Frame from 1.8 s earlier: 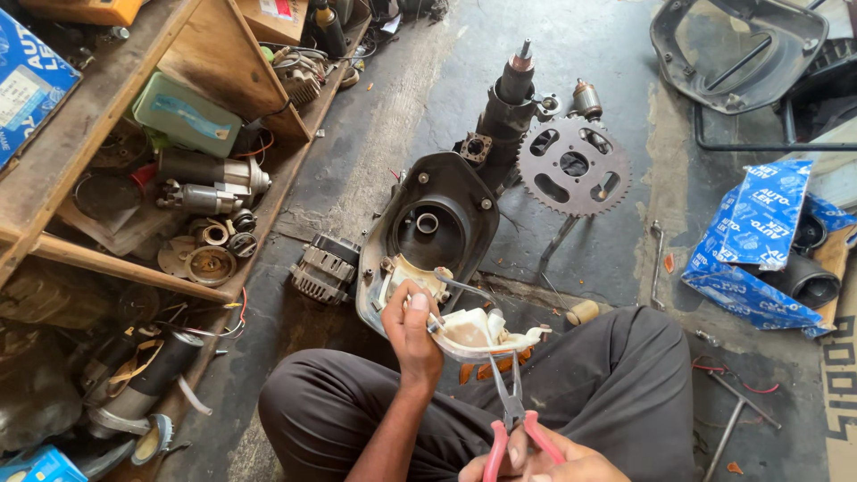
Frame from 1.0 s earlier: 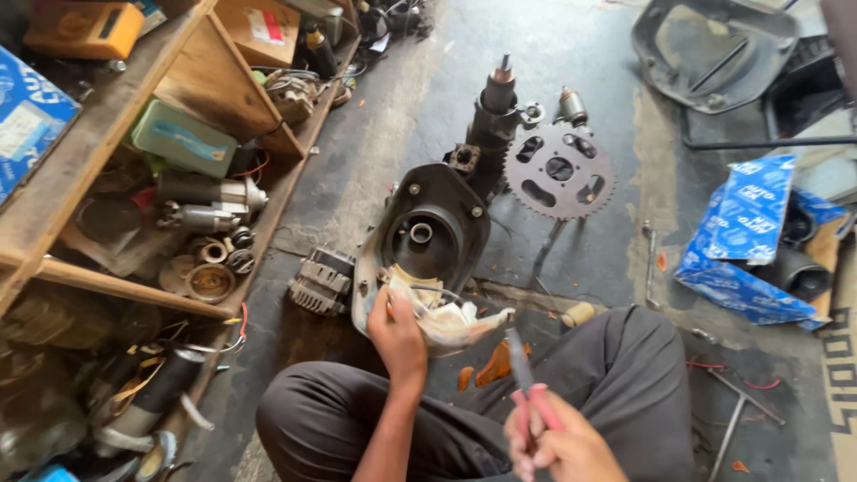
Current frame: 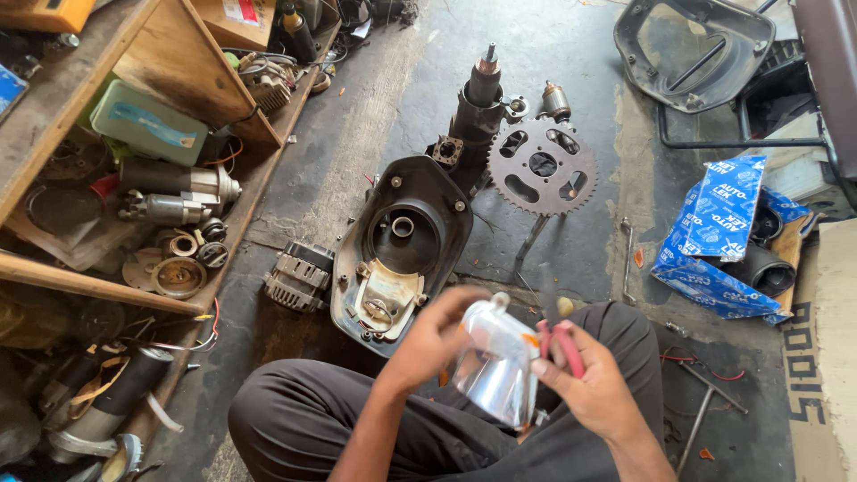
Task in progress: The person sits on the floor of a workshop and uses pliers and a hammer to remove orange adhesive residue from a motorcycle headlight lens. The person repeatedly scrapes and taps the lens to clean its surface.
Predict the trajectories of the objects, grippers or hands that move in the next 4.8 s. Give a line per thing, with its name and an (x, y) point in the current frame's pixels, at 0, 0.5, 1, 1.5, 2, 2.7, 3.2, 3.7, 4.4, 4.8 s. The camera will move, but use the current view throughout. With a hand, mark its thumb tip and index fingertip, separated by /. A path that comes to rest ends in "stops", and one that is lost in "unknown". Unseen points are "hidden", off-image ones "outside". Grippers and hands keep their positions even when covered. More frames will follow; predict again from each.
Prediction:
headlight reflector unit with orange residue: (498, 364) (506, 356) (522, 376) (519, 383) (522, 410) (504, 410) (484, 379) (475, 402) (425, 394) (412, 428)
pink-handled needle-nose pliers: (554, 328) (582, 352) (580, 364) (569, 370) (565, 419) (562, 400) (532, 366) (522, 398) (514, 383) (546, 416)
left hand: (480, 336)/(485, 301) (505, 340)/(505, 322) (531, 364)/(524, 351) (525, 373)/(512, 355) (532, 406)/(526, 385) (515, 401)/(510, 382) (491, 369)/(480, 355) (477, 401)/(475, 382) (438, 395)/(431, 371) (401, 410)/(405, 385)
right hand: (541, 367)/(544, 340) (605, 375)/(585, 356) (598, 384)/(589, 362) (576, 378)/(576, 360) (570, 438)/(564, 422) (564, 411)/(569, 385) (532, 372)/(539, 359) (521, 402)/(530, 388) (494, 387)/(501, 369) (534, 451)/(527, 422)

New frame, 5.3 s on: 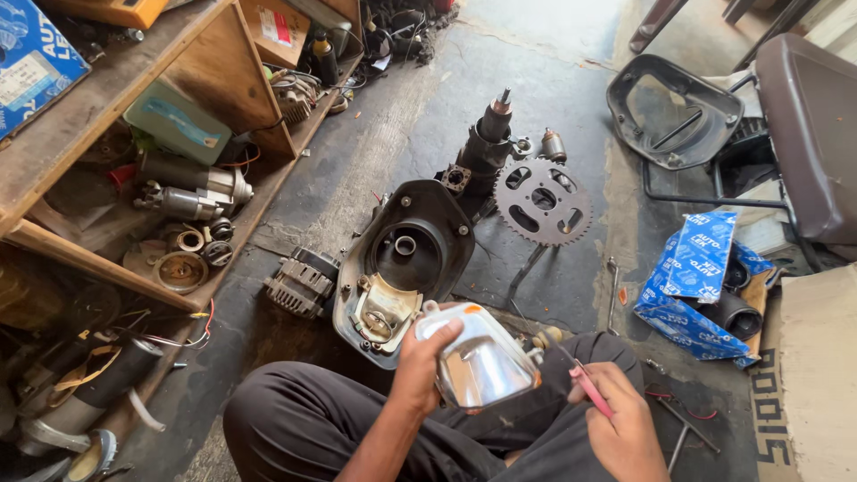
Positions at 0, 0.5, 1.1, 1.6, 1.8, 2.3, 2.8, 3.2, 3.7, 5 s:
headlight reflector unit with orange residue: (479, 356) (461, 341) (475, 364) (502, 386) (517, 393) (503, 366) (480, 358) (467, 358) (483, 361) (526, 309)
pink-handled needle-nose pliers: (577, 371) (575, 391) (581, 411) (577, 427) (573, 440) (571, 416) (571, 407) (568, 409) (535, 426) (572, 363)
left hand: (456, 325)/(460, 309) (420, 308)/(429, 294) (456, 346)/(459, 324) (505, 382)/(507, 364) (521, 398)/(523, 379) (480, 342)/(487, 334) (436, 317)/(453, 307) (415, 328)/(441, 317) (435, 337)/(460, 329) (487, 270)/(514, 280)
right hand: (599, 414)/(577, 381) (600, 444)/(573, 403) (610, 463)/(584, 431) (602, 467)/(595, 448) (573, 472)/(570, 445) (575, 432)/(575, 417) (569, 432)/(569, 417) (569, 431)/(566, 396) (544, 439)/(543, 405) (583, 384)/(576, 356)

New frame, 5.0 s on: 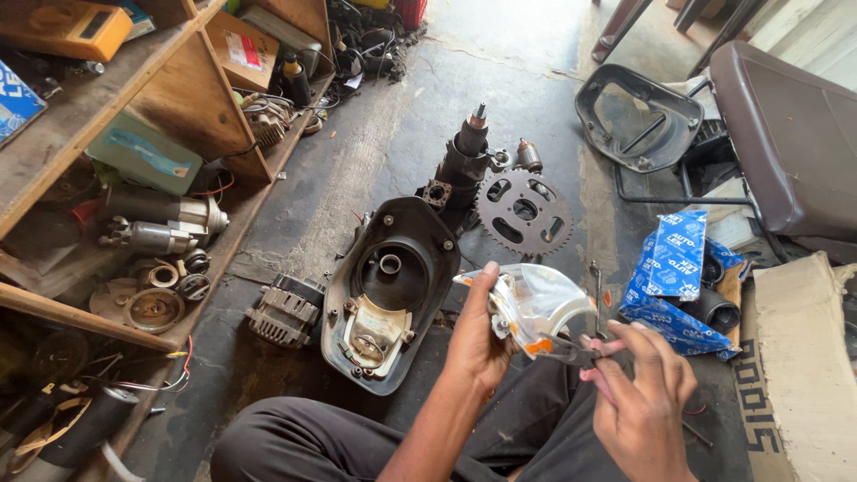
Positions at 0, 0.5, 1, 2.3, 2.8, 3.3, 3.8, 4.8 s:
headlight reflector unit with orange residue: (533, 305) (522, 310) (505, 310) (484, 299) (473, 311) (459, 322) (440, 326) (464, 335)
pink-handled needle-nose pliers: (587, 357) (563, 351) (549, 342) (535, 349) (519, 363) (510, 371) (501, 369) (523, 382)
left hand: (489, 268)/(517, 276) (483, 275)/(497, 277) (466, 276)/(483, 277) (446, 281)/(464, 271) (432, 290)/(451, 279) (417, 306)/(438, 290) (402, 322)/(422, 301) (411, 331)/(435, 303)
right hand: (600, 379)/(590, 350) (569, 374)/(571, 344) (547, 359)/(555, 323) (542, 362)/(564, 317) (519, 382)/(542, 313) (514, 384)/(532, 321) (511, 380)/(513, 328) (528, 394)/(526, 366)

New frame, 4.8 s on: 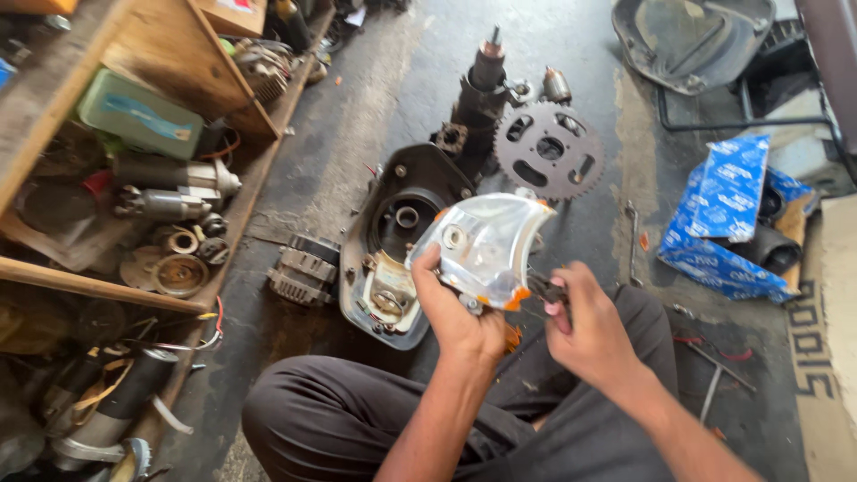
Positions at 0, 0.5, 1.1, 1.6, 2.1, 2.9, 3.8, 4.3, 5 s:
headlight reflector unit with orange residue: (489, 249) (492, 254) (497, 267) (482, 248) (480, 252) (501, 283) (507, 262) (517, 269) (485, 277)
pink-handled needle-nose pliers: (553, 296) (571, 323) (585, 335) (583, 343) (587, 345) (566, 355) (621, 354) (625, 369) (584, 375)
left hand: (433, 247)/(458, 219) (432, 251)/(456, 222) (442, 261)/(472, 237) (448, 266)/(458, 245) (470, 281)/(454, 253) (520, 321)/(501, 282) (488, 271)/(488, 246) (461, 254)/(486, 241) (487, 297)/(480, 267)
right hand: (559, 308)/(556, 279) (578, 342)/(582, 296) (583, 339)/(594, 308) (581, 372)/(598, 322) (593, 389)/(577, 349) (573, 384)/(573, 355) (594, 385)/(590, 352) (629, 424)/(615, 378) (603, 437)/(581, 386)

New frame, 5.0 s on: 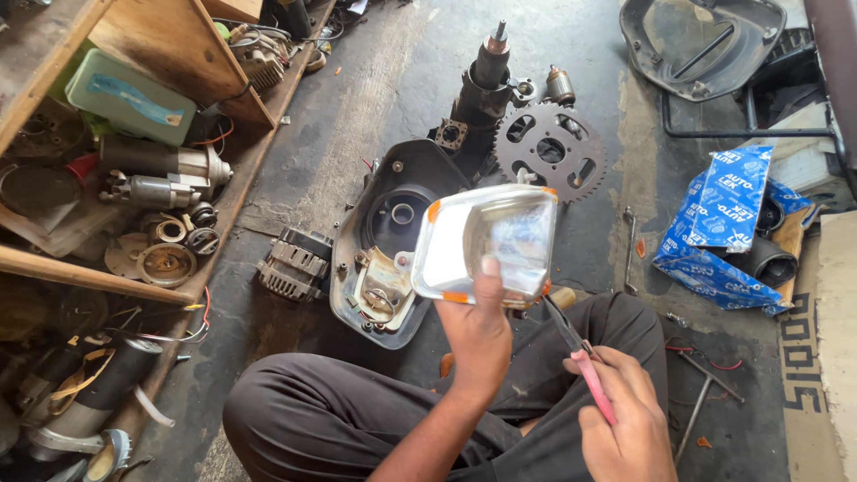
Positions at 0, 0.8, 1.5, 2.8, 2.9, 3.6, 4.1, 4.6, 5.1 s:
headlight reflector unit with orange residue: (487, 248) (505, 258) (509, 266) (525, 251) (535, 260) (562, 281) (553, 280) (552, 267) (585, 283)
pink-handled needle-nose pliers: (580, 351) (580, 356) (579, 364) (614, 352) (622, 351) (619, 337) (614, 336) (629, 339) (681, 349)
left hand: (490, 266)/(483, 239) (461, 260)/(476, 246) (510, 295)/(493, 273) (479, 253)/(501, 239) (496, 250)/(516, 240) (526, 267)/(530, 246) (538, 279)/(518, 247) (531, 283)/(523, 241) (562, 321)/(572, 253)
right hand: (597, 410)/(577, 361) (575, 406)/(568, 380) (579, 420)/(566, 381) (604, 390)/(599, 367) (628, 384)/(621, 363) (627, 382)/(623, 330) (620, 357)/(627, 327) (638, 377)/(620, 344) (697, 388)/(684, 349)

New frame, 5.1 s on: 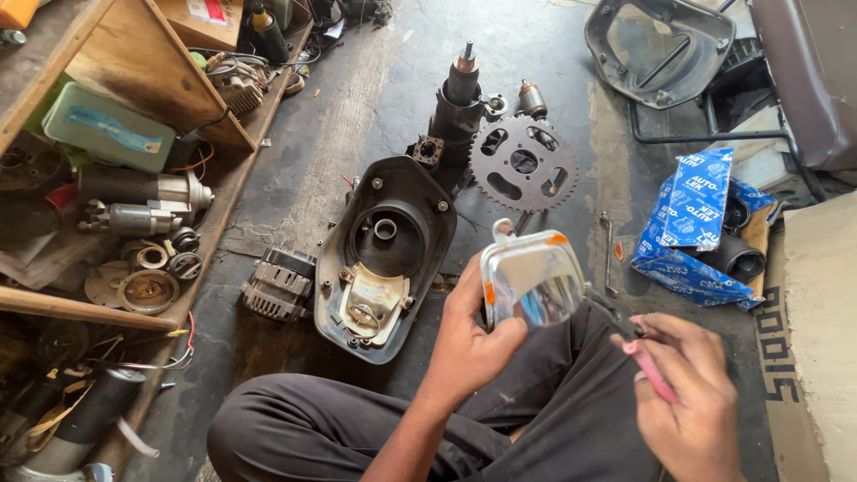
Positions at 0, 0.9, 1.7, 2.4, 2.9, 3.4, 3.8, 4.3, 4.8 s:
headlight reflector unit with orange residue: (532, 280) (543, 322) (520, 303) (493, 274) (526, 324) (509, 336) (497, 324) (499, 323) (468, 268)
pink-handled needle-nose pliers: (631, 339) (634, 319) (648, 324) (611, 353) (585, 361) (579, 380) (580, 381) (562, 389) (606, 367)
left hand: (512, 317)/(519, 252) (525, 339)/(538, 288) (489, 304)/(499, 268) (477, 293)/(458, 256) (506, 337)/(509, 300) (490, 340)/(497, 308) (480, 341)/(486, 302) (472, 328)/(478, 282) (416, 276)/(436, 251)
right hand: (647, 375)/(632, 338) (641, 340)/(639, 315) (658, 362)/(641, 331) (613, 403)/(601, 359) (596, 409)/(583, 370) (559, 409)/(551, 366) (575, 418)/(574, 363) (541, 407)/(537, 393) (570, 375)/(567, 373)

